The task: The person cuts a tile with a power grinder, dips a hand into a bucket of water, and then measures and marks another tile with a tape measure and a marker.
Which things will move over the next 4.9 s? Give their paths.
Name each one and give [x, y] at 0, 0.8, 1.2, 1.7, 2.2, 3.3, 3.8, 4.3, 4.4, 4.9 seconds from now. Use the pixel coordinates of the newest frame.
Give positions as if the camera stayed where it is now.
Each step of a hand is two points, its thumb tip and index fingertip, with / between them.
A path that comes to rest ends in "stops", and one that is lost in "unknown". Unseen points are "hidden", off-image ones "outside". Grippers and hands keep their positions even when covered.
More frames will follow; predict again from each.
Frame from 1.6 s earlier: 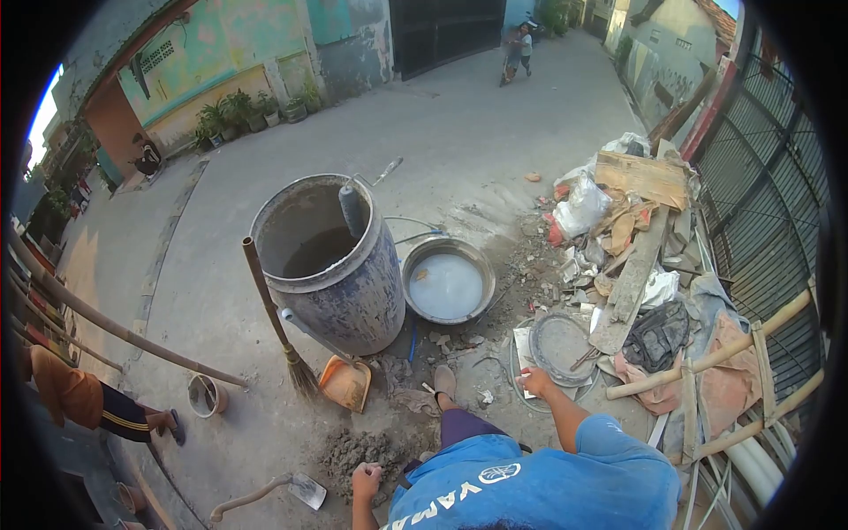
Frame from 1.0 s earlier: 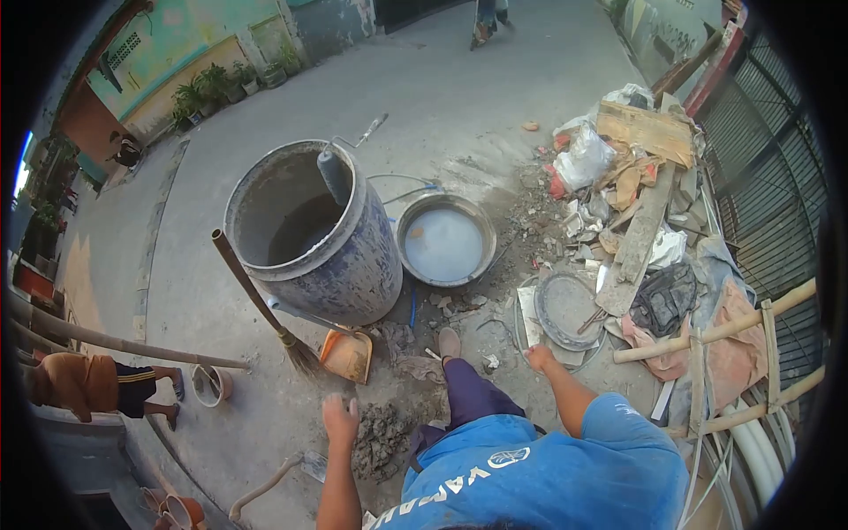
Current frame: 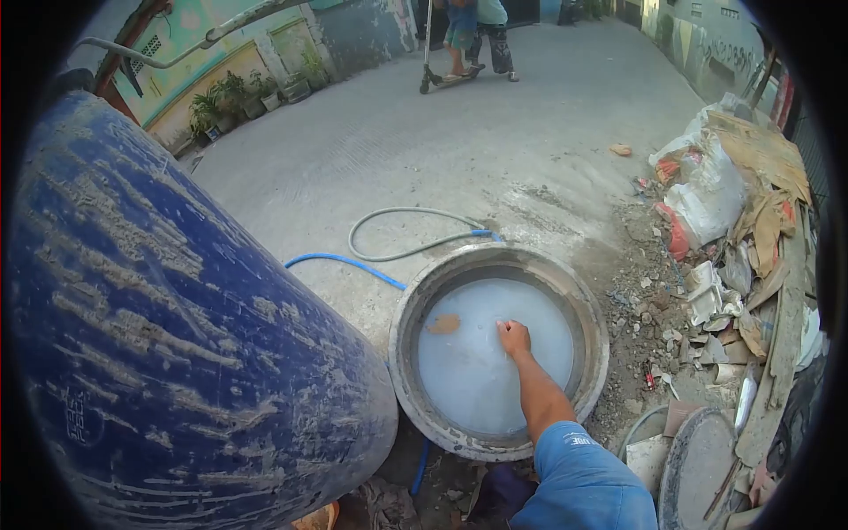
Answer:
right hand: [496, 322]/[505, 331] [494, 316]/[502, 323] [491, 323]/[501, 332] [491, 343]/[502, 329] [719, 192]/[708, 192] unknown

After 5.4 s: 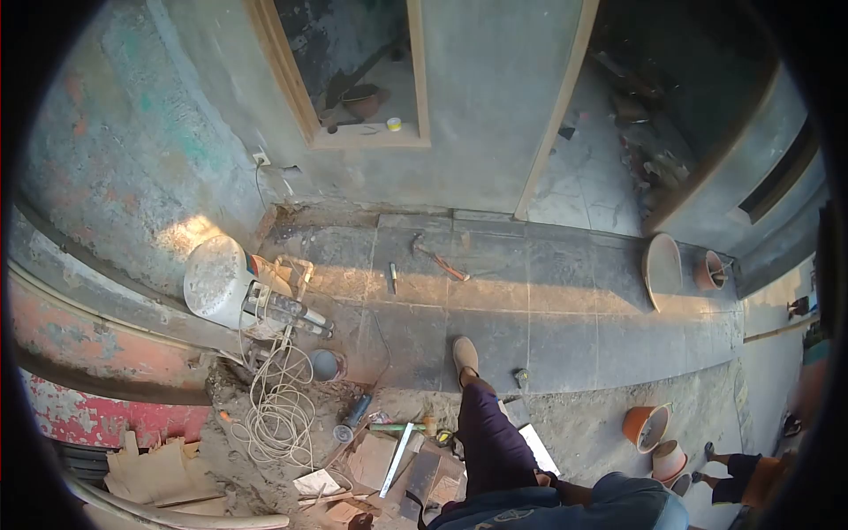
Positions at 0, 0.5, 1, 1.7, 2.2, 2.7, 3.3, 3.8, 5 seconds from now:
dark grey rectangular tile: [420, 482] [420, 482] [420, 482] [420, 482] [420, 482] [420, 482] [427, 483] [418, 490] [360, 451]
blue angle grinder: [352, 417] [352, 417] [352, 417] [352, 417] [352, 417] [352, 417] [352, 417] [352, 417] [339, 402]
left hand: [374, 514]/[369, 514] [402, 445]/[393, 444] [383, 370]/[388, 372] [415, 343]/[427, 344] [478, 378]/[494, 370] [471, 381]/[480, 374] [418, 506]/[427, 507] [411, 514]/[415, 515] [361, 428]/[360, 428]
right hand: [547, 454]/[557, 455] [515, 350]/[533, 366] [419, 291]/[411, 287] [336, 300]/[339, 295] [381, 331]/[383, 322] [362, 347]/[370, 338] [361, 358]/[361, 356] [369, 368]/[367, 367] [352, 402]/[337, 395]

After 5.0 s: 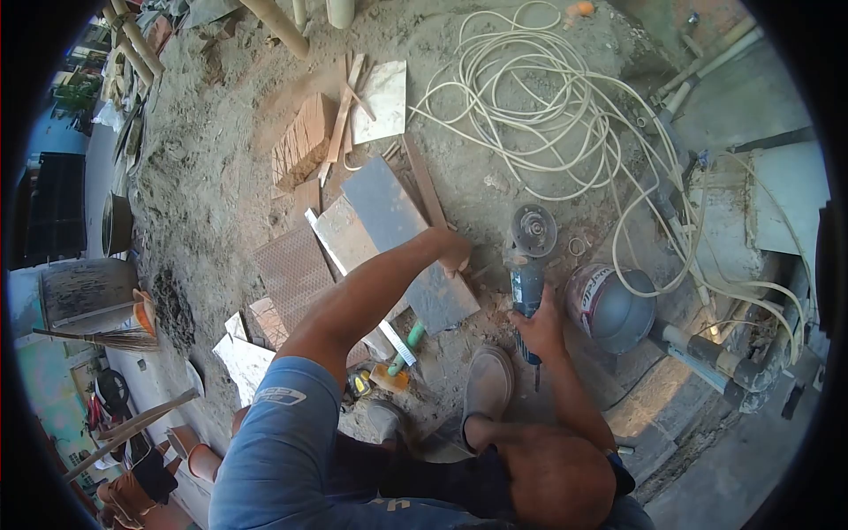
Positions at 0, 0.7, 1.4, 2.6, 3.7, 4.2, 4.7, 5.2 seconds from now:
blue angle grinder: [529, 278] [520, 262] [509, 292] [475, 339] [524, 332] [518, 322] [540, 341] [539, 340]
left hand: [449, 281]/[451, 272] [426, 316]/[424, 325] [489, 357]/[469, 311] [479, 410]/[469, 322] [532, 387]/[525, 332] [519, 374]/[515, 340] [429, 315]/[407, 256] [429, 313]/[406, 250]
right hand: [512, 314]/[542, 282] [508, 295]/[540, 265] [489, 328]/[517, 290] [515, 325]/[497, 289] [535, 329]/[548, 297] [496, 317]/[532, 269] [526, 353]/[539, 301] [524, 352]/[534, 301]

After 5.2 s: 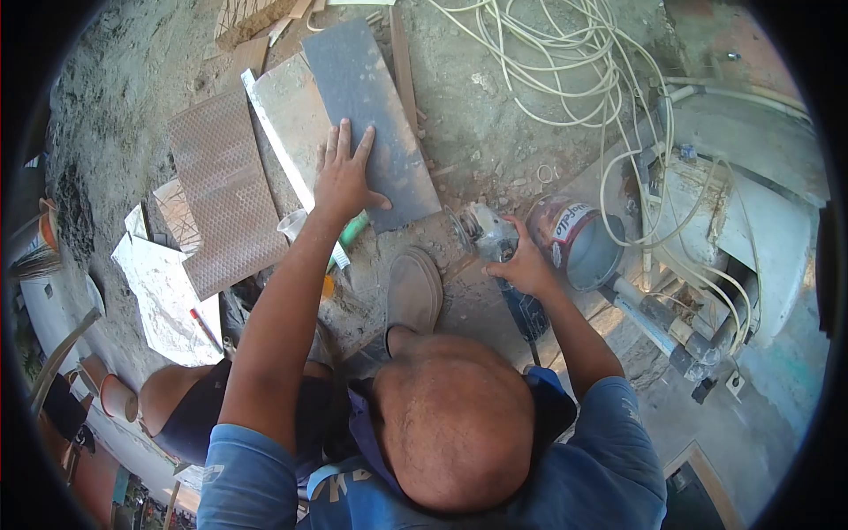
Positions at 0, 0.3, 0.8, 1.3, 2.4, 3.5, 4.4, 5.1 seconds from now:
blue angle grinder: [507, 260] [507, 259] [503, 258] [502, 256] [498, 244] [491, 227] [484, 207] [478, 192]
right hand: [489, 270]/[505, 217] [489, 270]/[504, 217] [486, 268]/[502, 216] [485, 268]/[501, 217] [481, 255]/[497, 204] [472, 239]/[491, 189] [464, 219]/[485, 171] [459, 202]/[482, 156]

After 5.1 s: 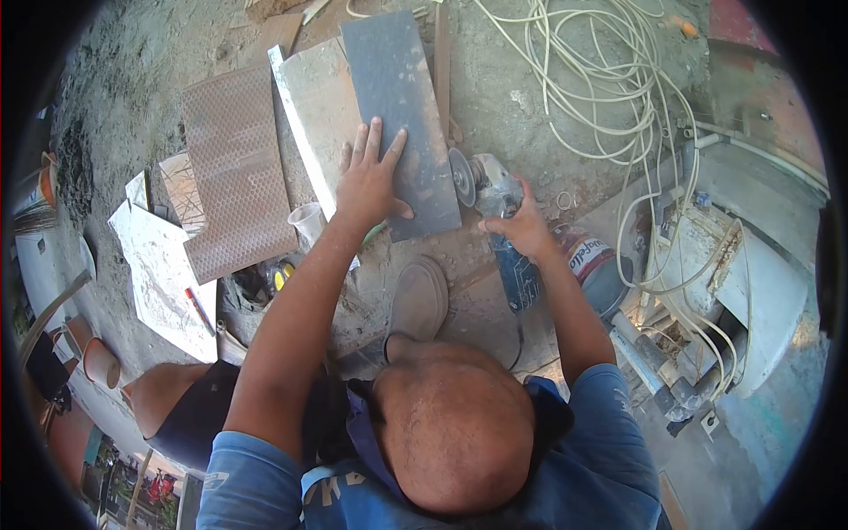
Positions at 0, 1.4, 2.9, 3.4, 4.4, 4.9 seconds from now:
blue angle grinder: [502, 215] [495, 180] [491, 155] [490, 149] [487, 131] [485, 124]
right hand: [482, 224]/[511, 177] [473, 189]/[504, 145] [469, 163]/[504, 120] [468, 154]/[499, 113] [464, 136]/[497, 98] [463, 130]/[495, 92]

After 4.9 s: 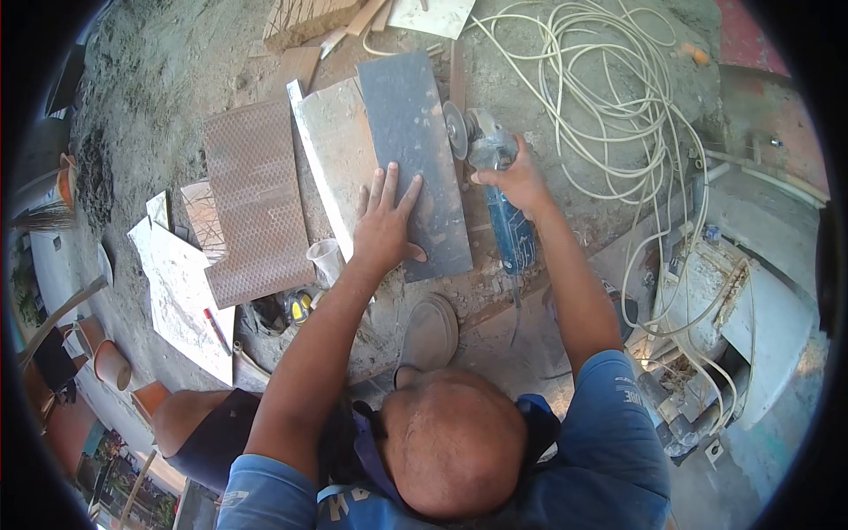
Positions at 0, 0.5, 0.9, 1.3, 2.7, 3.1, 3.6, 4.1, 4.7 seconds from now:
blue angle grinder: [497, 171] [496, 162] [495, 152] [493, 146] [485, 123] [483, 114] [482, 105] [493, 93] [483, 109]
right hand: [475, 178]/[508, 136] [474, 169]/[505, 129] [471, 161]/[502, 122] [470, 153]/[501, 115] [463, 129]/[493, 94] [460, 120]/[494, 86] [458, 110]/[492, 77] [469, 96]/[503, 65] [461, 104]/[495, 69]

